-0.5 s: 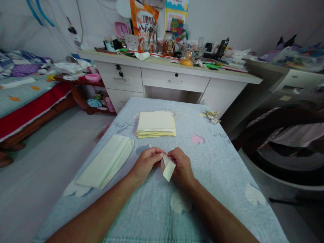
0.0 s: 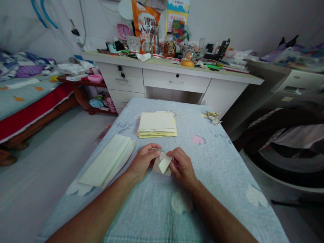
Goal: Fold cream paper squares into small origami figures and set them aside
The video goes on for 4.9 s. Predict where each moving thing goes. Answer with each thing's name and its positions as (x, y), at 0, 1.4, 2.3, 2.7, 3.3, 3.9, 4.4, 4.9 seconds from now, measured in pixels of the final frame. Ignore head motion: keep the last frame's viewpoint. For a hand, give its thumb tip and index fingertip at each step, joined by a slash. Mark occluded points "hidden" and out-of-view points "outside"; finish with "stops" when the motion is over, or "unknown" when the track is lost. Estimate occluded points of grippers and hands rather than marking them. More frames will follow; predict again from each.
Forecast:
folded cream paper square: (164, 164) (165, 163) (170, 168) (168, 159) (168, 154) stops
left hand: (162, 152)/(160, 149) (165, 157)/(163, 158) (168, 161)/(167, 154) (163, 155)/(164, 155) (165, 163)/(167, 160) (166, 165)/(165, 163) stops
right hand: (171, 162)/(166, 157) (169, 158)/(170, 159) (173, 153)/(175, 157) (174, 153)/(175, 146) (170, 158)/(173, 148) (168, 162)/(171, 152) (168, 166)/(170, 155) (169, 167)/(169, 155)

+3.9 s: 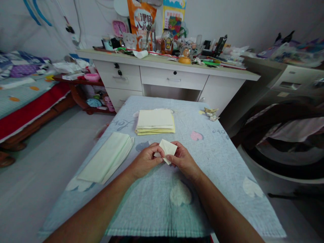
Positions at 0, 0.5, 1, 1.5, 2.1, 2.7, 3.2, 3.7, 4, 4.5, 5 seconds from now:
folded cream paper square: (168, 150) (167, 150) (168, 151) (163, 148) (164, 147) (163, 145) (165, 147) (162, 146) stops
left hand: (164, 160)/(163, 158) (164, 160)/(164, 160) (164, 160)/(164, 159) (165, 155)/(159, 135) (164, 152)/(161, 141) (166, 150)/(168, 144) (165, 149)/(167, 146) (166, 151)/(164, 148) (165, 151)/(162, 146) (164, 151)/(162, 145) (163, 151)/(161, 143)
right hand: (166, 157)/(169, 148) (166, 160)/(169, 150) (167, 161)/(168, 150) (165, 157)/(166, 158) (167, 154)/(168, 154) (168, 156)/(166, 155) (172, 150)/(176, 141) (167, 155)/(167, 156) (166, 153)/(166, 156) stops

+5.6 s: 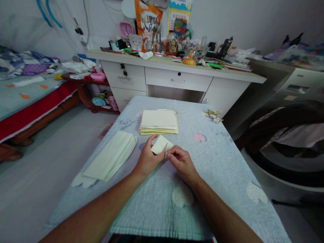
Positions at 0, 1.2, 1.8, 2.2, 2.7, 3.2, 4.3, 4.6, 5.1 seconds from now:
folded cream paper square: (162, 146) (164, 147) (167, 151) (166, 156) (168, 159) (166, 155) (168, 156) (168, 155) (165, 157)
left hand: (166, 152)/(159, 136) (168, 152)/(167, 147) (167, 152)/(163, 153) (166, 151)/(164, 151) (166, 160)/(168, 162) (166, 169)/(169, 169) (165, 169)/(171, 165) (166, 168)/(171, 165) (156, 173)/(167, 162)
right hand: (167, 155)/(167, 157) (169, 153)/(171, 149) (173, 149)/(175, 156) (173, 155)/(175, 160) (173, 158)/(172, 150) (173, 161)/(165, 150) (181, 164)/(173, 158) (175, 163)/(169, 162) (174, 165)/(168, 162)

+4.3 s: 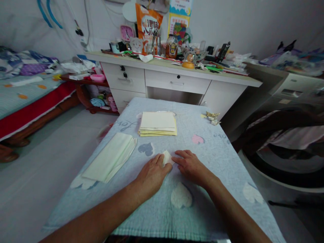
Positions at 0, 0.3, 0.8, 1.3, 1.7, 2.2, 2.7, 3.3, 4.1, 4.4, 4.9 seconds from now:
left hand: (164, 171)/(169, 166) (165, 169)/(169, 167) (155, 175)/(166, 164) (156, 169)/(161, 162) (161, 168)/(166, 163) (161, 162)/(162, 164) (160, 160)/(160, 162) (160, 158)/(159, 160) (159, 157)/(157, 159) stops
right hand: (180, 166)/(171, 160) (173, 165)/(168, 163) (172, 166)/(166, 163) (171, 164)/(170, 167) (174, 163)/(172, 165) (175, 161)/(171, 163) (173, 161)/(172, 161) (174, 158)/(174, 160) stops

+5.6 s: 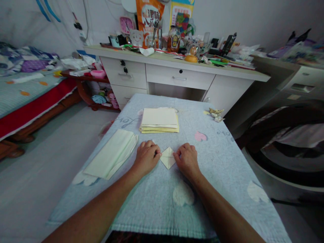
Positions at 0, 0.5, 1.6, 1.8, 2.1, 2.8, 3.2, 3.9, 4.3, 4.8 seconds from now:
left hand: (160, 154)/(160, 154) (163, 158)/(172, 156) (165, 159)/(172, 156) (165, 156)/(171, 156) (168, 155)/(169, 155) (160, 155)/(160, 152) (157, 149)/(160, 150) (167, 158)/(170, 158) (168, 156)/(170, 157) (168, 155)/(170, 149)
right hand: (175, 153)/(177, 156) (176, 153)/(177, 156) (176, 153)/(178, 145) (174, 154)/(176, 144) (172, 154)/(173, 144) (171, 154)/(172, 141) (171, 154)/(172, 140) (176, 155)/(181, 138) (179, 155)/(180, 149) (176, 158)/(176, 155)

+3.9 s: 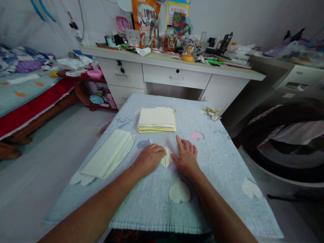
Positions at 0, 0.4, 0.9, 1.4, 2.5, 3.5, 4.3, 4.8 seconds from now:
folded cream paper square: (167, 157) (168, 157) (166, 157) (168, 147) (167, 157) (167, 154) stops
left hand: (164, 157)/(167, 157) (165, 155)/(167, 156) (164, 154)/(167, 148) (165, 151)/(162, 149) (160, 161)/(163, 161) (161, 155)/(160, 158) stops
right hand: (173, 154)/(178, 137) (176, 154)/(177, 148) (172, 156)/(173, 154) (170, 154)/(171, 150) (175, 162)/(172, 161) (174, 155)/(174, 158) (168, 161)/(168, 156) (167, 159)/(168, 156)

